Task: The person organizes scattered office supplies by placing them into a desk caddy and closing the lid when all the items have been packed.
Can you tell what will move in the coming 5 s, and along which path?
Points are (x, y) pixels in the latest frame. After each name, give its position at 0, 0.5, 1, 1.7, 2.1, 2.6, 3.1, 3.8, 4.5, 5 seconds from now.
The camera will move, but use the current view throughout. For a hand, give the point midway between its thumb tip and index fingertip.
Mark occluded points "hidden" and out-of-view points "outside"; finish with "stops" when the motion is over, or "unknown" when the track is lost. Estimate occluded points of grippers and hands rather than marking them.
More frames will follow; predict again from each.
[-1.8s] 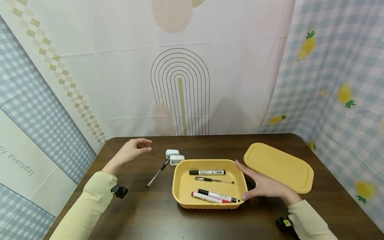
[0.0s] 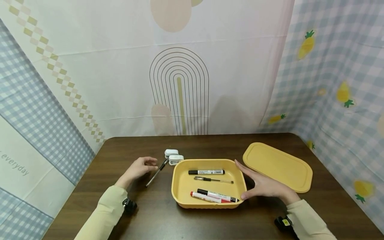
clear gel pen with black grip: (157, 173) (157, 173) (157, 173) (155, 172) (155, 172) (154, 171) (154, 173) (147, 166) (142, 153) (137, 148)
left hand: (159, 164) (160, 167) (161, 170) (159, 171) (157, 172) (155, 174) (155, 174) (149, 166) (143, 153) (139, 147)

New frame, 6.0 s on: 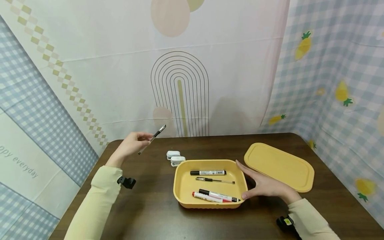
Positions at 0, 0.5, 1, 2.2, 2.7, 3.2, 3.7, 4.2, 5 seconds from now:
clear gel pen with black grip: (152, 139) (165, 132) (178, 129) (203, 147) (211, 152) (214, 164) (215, 173) (215, 175) (215, 179)
left hand: (153, 139) (165, 133) (178, 129) (204, 146) (210, 153) (213, 164) (214, 171) (215, 174) (215, 178)

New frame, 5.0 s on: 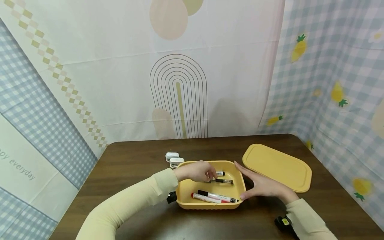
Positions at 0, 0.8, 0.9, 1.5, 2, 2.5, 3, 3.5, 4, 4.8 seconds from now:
clear gel pen with black grip: (214, 180) (213, 181) (213, 181) (211, 187) stops
left hand: (214, 179) (213, 179) (212, 180) (212, 179) (214, 172) (216, 163) (216, 155) (206, 137) (192, 123) (177, 120)

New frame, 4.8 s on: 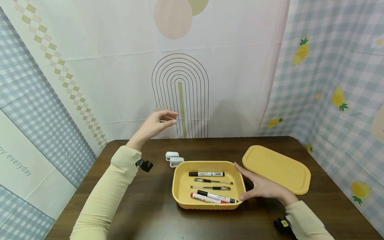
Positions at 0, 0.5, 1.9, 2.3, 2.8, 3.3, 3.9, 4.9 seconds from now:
white mini stapler: (172, 155) (172, 155) (172, 155) (172, 155) (172, 155) (173, 155) (173, 155) (167, 140)
left hand: (178, 119) (175, 123) (176, 148) (176, 152) (175, 153) (174, 154) (174, 154) (169, 138)

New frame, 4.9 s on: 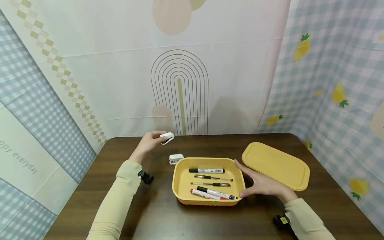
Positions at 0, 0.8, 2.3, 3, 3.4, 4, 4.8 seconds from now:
white mini stapler: (167, 138) (179, 133) (219, 153) (225, 160) (226, 167) (225, 175) (224, 175)
left hand: (168, 135) (181, 130) (223, 152) (229, 160) (231, 167) (229, 173) (210, 145)

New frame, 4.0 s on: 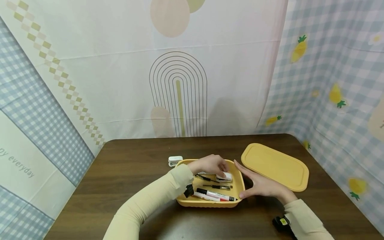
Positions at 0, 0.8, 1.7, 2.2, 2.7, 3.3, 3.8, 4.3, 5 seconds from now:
white mini stapler: (175, 160) (175, 160) (175, 160) (176, 160) (174, 157) (174, 141) (188, 157) (193, 165) (195, 183)
left hand: (228, 174) (209, 146) (180, 155) (180, 159) (178, 155) (177, 139) (192, 156) (197, 165) (198, 183)

